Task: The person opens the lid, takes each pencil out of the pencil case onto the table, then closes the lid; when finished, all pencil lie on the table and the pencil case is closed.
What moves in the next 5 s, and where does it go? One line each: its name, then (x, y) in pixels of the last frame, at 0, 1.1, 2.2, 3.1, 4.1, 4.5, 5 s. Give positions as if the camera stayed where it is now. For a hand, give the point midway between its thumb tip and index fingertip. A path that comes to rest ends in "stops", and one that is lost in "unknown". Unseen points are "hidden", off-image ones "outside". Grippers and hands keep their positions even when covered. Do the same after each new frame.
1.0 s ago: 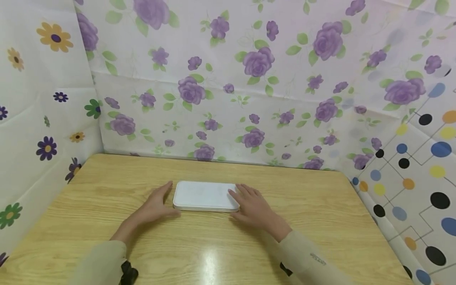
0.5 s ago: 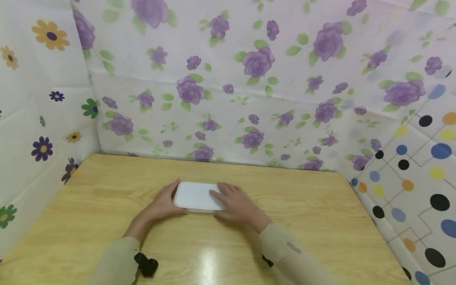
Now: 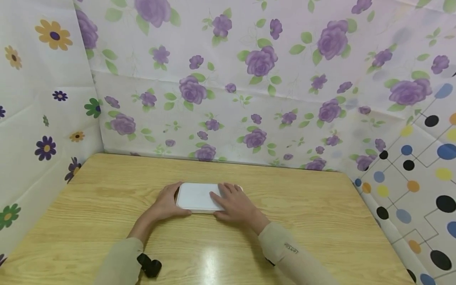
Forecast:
white pencil case: (209, 198) (208, 194) (210, 196) (212, 188) stops
right hand: (210, 201) (210, 196) (233, 181) (239, 164) (238, 166) (240, 168) (243, 182)

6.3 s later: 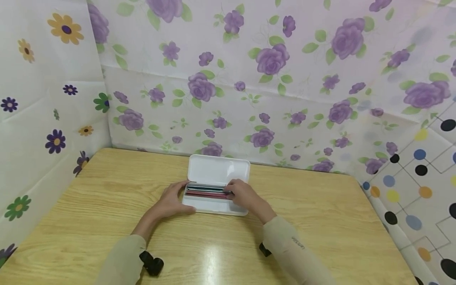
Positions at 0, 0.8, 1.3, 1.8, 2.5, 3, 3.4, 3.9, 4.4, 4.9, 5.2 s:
red pencil: hidden (216, 188) (217, 177) (247, 168) (266, 182) (266, 190) (268, 190) stops
right hand: (223, 193) (223, 191) (226, 187) (246, 177) (260, 186) (259, 192) (258, 193) (260, 186) (240, 187) (226, 191) (224, 193)

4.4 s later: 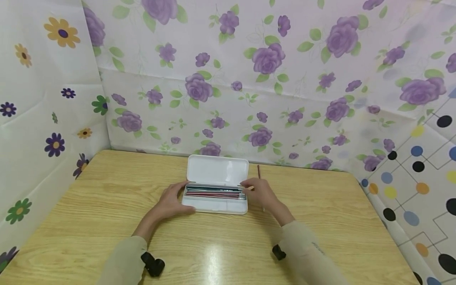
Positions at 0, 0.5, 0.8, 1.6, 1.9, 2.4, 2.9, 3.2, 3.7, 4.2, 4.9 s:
red pencil: hidden hidden hidden (216, 186) (215, 185) (228, 176) (244, 163) (256, 168) (267, 183) (269, 188) (271, 190)
right hand: (239, 186) (225, 191) (223, 193) (224, 189) (225, 187) (227, 182) (240, 175) (250, 174) (263, 185) (265, 191) (264, 190)

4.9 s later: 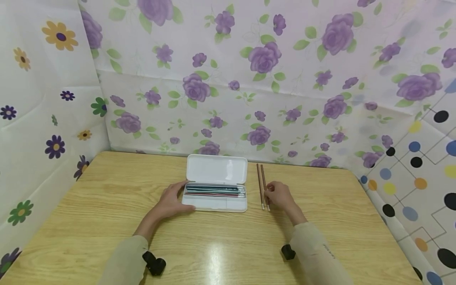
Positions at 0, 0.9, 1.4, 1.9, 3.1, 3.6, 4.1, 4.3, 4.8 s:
light green striped pencil: hidden hidden hidden hidden (215, 179) (237, 171) (256, 171) (263, 175) (269, 187)
right hand: (263, 188) (247, 179) (223, 186) (221, 191) (223, 184) (237, 178) (255, 176) (261, 179) (267, 187)

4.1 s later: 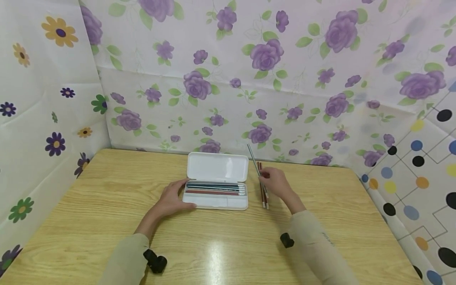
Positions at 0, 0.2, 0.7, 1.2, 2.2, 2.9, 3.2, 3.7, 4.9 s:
light green striped pencil: (258, 170) (264, 173) (271, 185) stops
right hand: (256, 175) (262, 177) (268, 185) (268, 186) (267, 179) (237, 179) (227, 183) (223, 187) (223, 188)

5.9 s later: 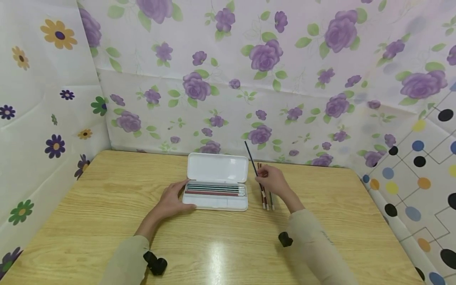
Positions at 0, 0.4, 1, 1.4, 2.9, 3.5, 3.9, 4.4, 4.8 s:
dark green pencil: (254, 167) (269, 175) (276, 186) stops
right hand: (253, 176) (266, 179) (273, 189) (274, 190) (242, 186) (225, 188) stops

